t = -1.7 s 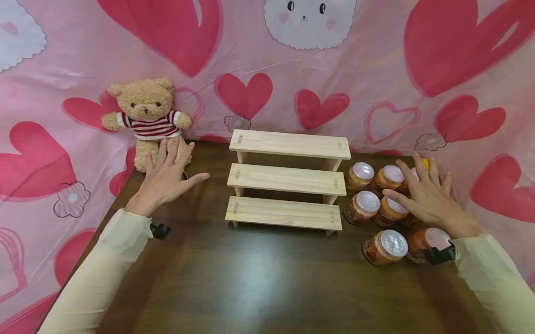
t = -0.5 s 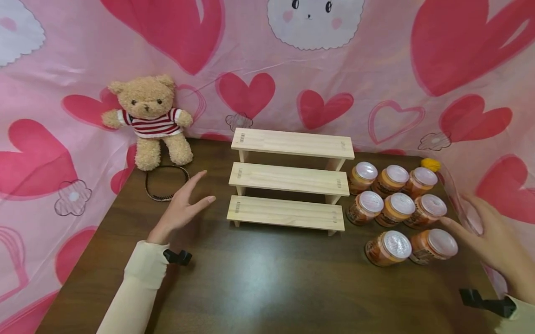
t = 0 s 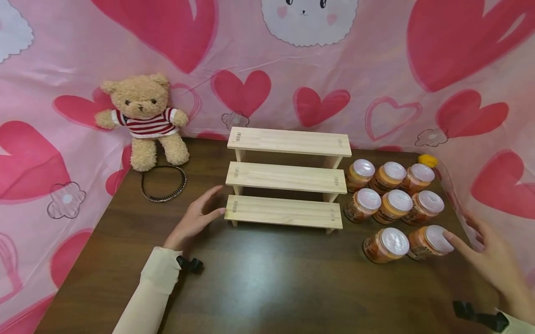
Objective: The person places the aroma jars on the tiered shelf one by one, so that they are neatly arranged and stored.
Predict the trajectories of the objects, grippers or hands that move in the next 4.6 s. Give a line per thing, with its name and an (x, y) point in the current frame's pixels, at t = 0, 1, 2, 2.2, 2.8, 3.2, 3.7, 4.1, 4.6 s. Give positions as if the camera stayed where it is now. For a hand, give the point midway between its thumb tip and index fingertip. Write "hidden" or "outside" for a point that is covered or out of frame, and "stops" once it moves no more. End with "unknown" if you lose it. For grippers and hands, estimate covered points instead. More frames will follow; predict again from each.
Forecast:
orange aroma jar with white lid: (430, 242) (430, 243) (430, 243) (435, 241) (456, 220) (454, 188) (421, 160) (393, 145) (365, 135)
right hand: (460, 222) (440, 238) (443, 240) (447, 238) (473, 211) (473, 177) (437, 148) (406, 131) (373, 120)

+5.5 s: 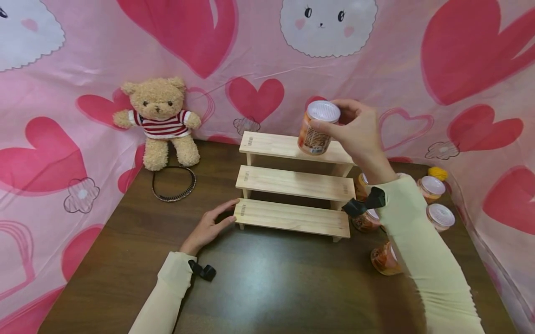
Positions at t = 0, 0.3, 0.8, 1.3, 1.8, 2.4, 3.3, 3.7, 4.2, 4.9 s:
orange aroma jar with white lid: (318, 128) (302, 126) (282, 128) (273, 128) stops
right hand: (319, 112) (301, 109) (281, 110) (271, 113) (270, 113) (307, 115) (367, 151) (389, 175) (402, 204) (406, 235)

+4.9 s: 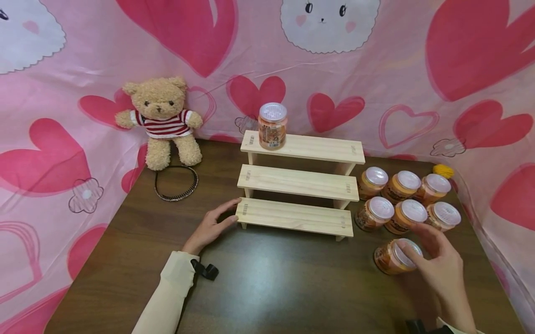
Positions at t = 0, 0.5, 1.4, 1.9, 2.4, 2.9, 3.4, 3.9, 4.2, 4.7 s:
orange aroma jar with white lid: (396, 256) (398, 256) (396, 256) (400, 251) (408, 241) (409, 226) (401, 200) (378, 173) (365, 156) (343, 140)
right hand: (410, 235) (414, 251) (410, 257) (415, 251) (425, 240) (426, 222) (418, 192) (391, 161) (376, 141) (350, 123)

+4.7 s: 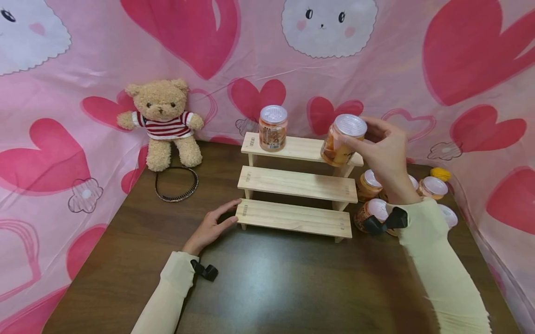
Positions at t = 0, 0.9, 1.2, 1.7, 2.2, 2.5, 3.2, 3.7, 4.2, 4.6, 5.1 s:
orange aroma jar with white lid: (343, 141) (315, 133) stops
orange aroma jar with white lid: (446, 218) (446, 218) (446, 218) (446, 218) (446, 218) (446, 218) (446, 218) (446, 218) (446, 218) (446, 218) (435, 217)
right hand: (349, 125) (319, 116) (314, 118) (314, 120) (331, 120) (355, 124) (402, 154) (438, 177) (452, 195) (453, 205) (448, 214)

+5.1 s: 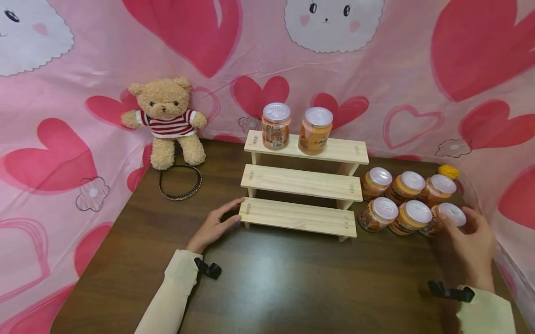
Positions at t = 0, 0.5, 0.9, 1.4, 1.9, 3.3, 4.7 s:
orange aroma jar with white lid: (443, 219) (443, 219) (443, 219) (453, 217) (468, 209) (446, 165) (366, 133)
right hand: (457, 213) (452, 216) (452, 215) (464, 212) (486, 203) (461, 155) (370, 118)

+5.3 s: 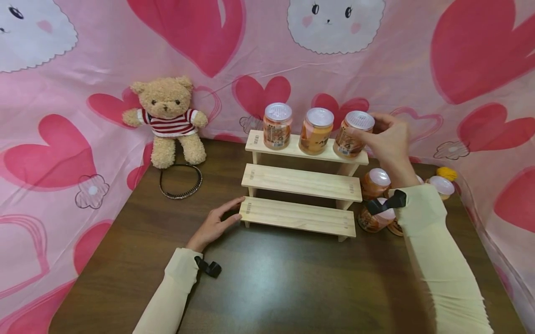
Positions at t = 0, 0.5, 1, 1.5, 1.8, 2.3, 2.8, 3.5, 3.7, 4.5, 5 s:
orange aroma jar with white lid: (395, 227) (395, 227) (395, 227) (395, 227) (395, 227) (395, 227) (395, 227) (409, 218) (408, 218) (415, 215) (430, 210)
right hand: (358, 120) (358, 121) (370, 120) (397, 133) (418, 149) (432, 179) (426, 202) (420, 213) (418, 214) (425, 213) (444, 207)

